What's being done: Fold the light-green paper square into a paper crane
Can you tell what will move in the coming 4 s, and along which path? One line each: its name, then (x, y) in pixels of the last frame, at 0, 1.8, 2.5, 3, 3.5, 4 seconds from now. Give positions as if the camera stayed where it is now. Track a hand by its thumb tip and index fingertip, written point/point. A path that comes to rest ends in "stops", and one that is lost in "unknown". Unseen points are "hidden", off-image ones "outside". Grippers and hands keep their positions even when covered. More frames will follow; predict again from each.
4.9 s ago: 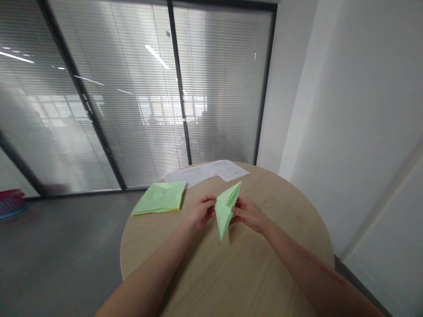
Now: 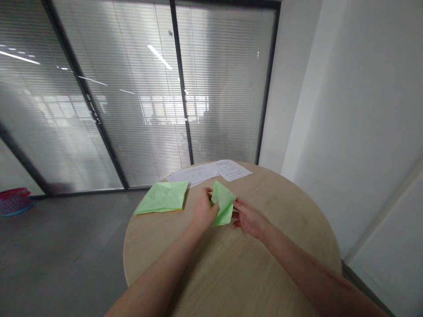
folded light-green origami paper: (223, 203) (227, 209) (231, 211) (235, 212) (229, 210) (226, 209)
left hand: (215, 203)/(214, 192) (233, 217)/(238, 215) (218, 193)/(221, 193) (227, 209)/(226, 193) (220, 203)/(222, 197) (220, 201)/(220, 197)
right hand: (231, 202)/(229, 203) (237, 198)/(232, 202) (239, 197)/(234, 199) (241, 195)/(236, 198) (239, 196)/(233, 196) (231, 211)/(231, 192)

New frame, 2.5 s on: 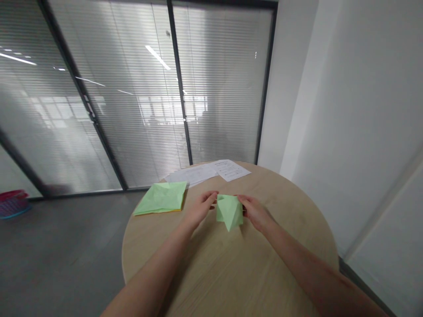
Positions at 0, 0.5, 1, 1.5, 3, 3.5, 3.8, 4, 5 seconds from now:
folded light-green origami paper: (229, 210) (233, 212) (228, 209) (224, 209) (221, 207) (224, 208) (234, 202) (234, 203) (224, 212)
left hand: (216, 193)/(219, 193) (225, 209)/(224, 193) (218, 203)/(220, 197) (218, 201)/(218, 197) (215, 201)/(216, 200) (219, 203)/(220, 196) (220, 196)/(223, 190) (218, 198)/(219, 189) (212, 194)/(216, 204)
right hand: (237, 197)/(232, 198) (239, 195)/(234, 198) (237, 196)/(231, 195) (229, 211)/(230, 191) (235, 199)/(235, 187) (227, 210)/(223, 201) (231, 202)/(229, 195) (233, 201)/(229, 197) (225, 207)/(218, 210)

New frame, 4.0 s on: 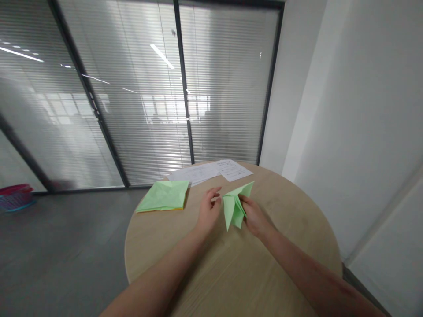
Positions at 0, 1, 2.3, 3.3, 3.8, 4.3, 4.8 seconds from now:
folded light-green origami paper: (236, 203) (226, 212) (229, 209) (229, 198) (231, 197) (231, 195) (231, 205)
left hand: (220, 198)/(221, 188) (214, 193)/(219, 203) (226, 206)/(225, 196) (226, 205)/(222, 189) (225, 203)/(222, 189) unknown
right hand: (235, 201)/(231, 197) (227, 207)/(220, 209) (237, 207)/(230, 207) (237, 202)/(253, 187) (234, 202)/(232, 199) (238, 200)/(237, 195) (238, 197)/(234, 194)

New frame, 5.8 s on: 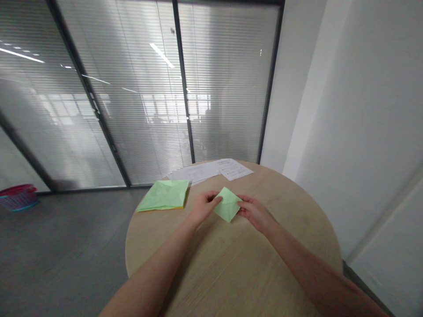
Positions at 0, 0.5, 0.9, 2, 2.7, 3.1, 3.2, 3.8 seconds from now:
folded light-green origami paper: (227, 204) (230, 200) (233, 198) (231, 204) (230, 209) (232, 208) (231, 208) (231, 214)
left hand: (222, 197)/(224, 197) (228, 203)/(230, 201) (228, 202)/(230, 202) (227, 200)/(228, 203) (227, 202)/(229, 203) (226, 201)/(228, 203) (226, 200)/(228, 203) (229, 203)/(231, 201)
right hand: (236, 202)/(232, 198) (235, 203)/(233, 199) (237, 201)/(235, 198) (240, 201)/(241, 202) (240, 201)/(239, 199) (241, 200)/(240, 201) stops

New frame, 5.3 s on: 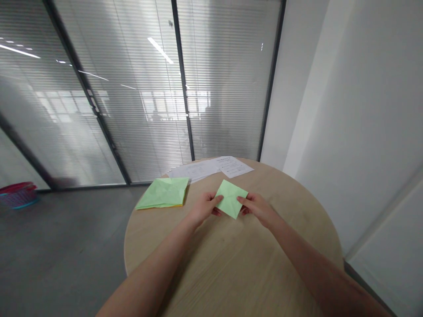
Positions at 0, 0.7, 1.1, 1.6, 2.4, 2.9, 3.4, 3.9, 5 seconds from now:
folded light-green origami paper: (231, 199) (235, 189) (232, 189) (232, 216) (234, 212) (234, 211) (234, 213) stops
left hand: (226, 198)/(227, 202) (220, 190)/(220, 188) (222, 191)/(220, 187) (225, 200)/(227, 194) (225, 198)/(226, 198) (224, 198)/(226, 200) (221, 203)/(225, 204) (221, 205)/(224, 206) (222, 199)/(225, 199)
right hand: (237, 197)/(235, 201) (250, 198)/(238, 193) (242, 203)/(230, 199) (236, 200)/(234, 200) (237, 201)/(235, 204) (236, 204)/(233, 206) (234, 207)/(232, 208) (234, 207)/(232, 209) (237, 202)/(235, 205)

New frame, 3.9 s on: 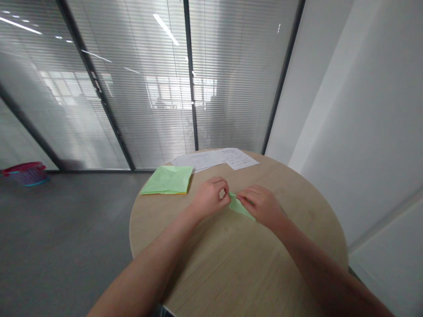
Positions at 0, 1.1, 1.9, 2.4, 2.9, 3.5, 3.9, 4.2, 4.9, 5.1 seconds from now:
folded light-green origami paper: (239, 206) (240, 206) (243, 209) (242, 211) (239, 210) (233, 204) (234, 192) (239, 190) (237, 195) (234, 195)
left hand: (225, 195)/(228, 196) (226, 189)/(230, 189) (228, 194)/(231, 195) (230, 197)/(230, 197) (234, 189)/(233, 194) (231, 188)/(229, 196) (230, 185)/(226, 195) (234, 193)/(230, 200) (234, 190)/(234, 195) (232, 189)/(232, 194)
right hand: (239, 199)/(236, 200) (242, 193)/(239, 196) (241, 197)/(239, 200) (241, 196)/(239, 201) (240, 193)/(238, 196) (237, 194)/(239, 201) (244, 186)/(243, 189) (245, 186)/(243, 185) (243, 189)/(242, 179) (245, 189)/(242, 179)

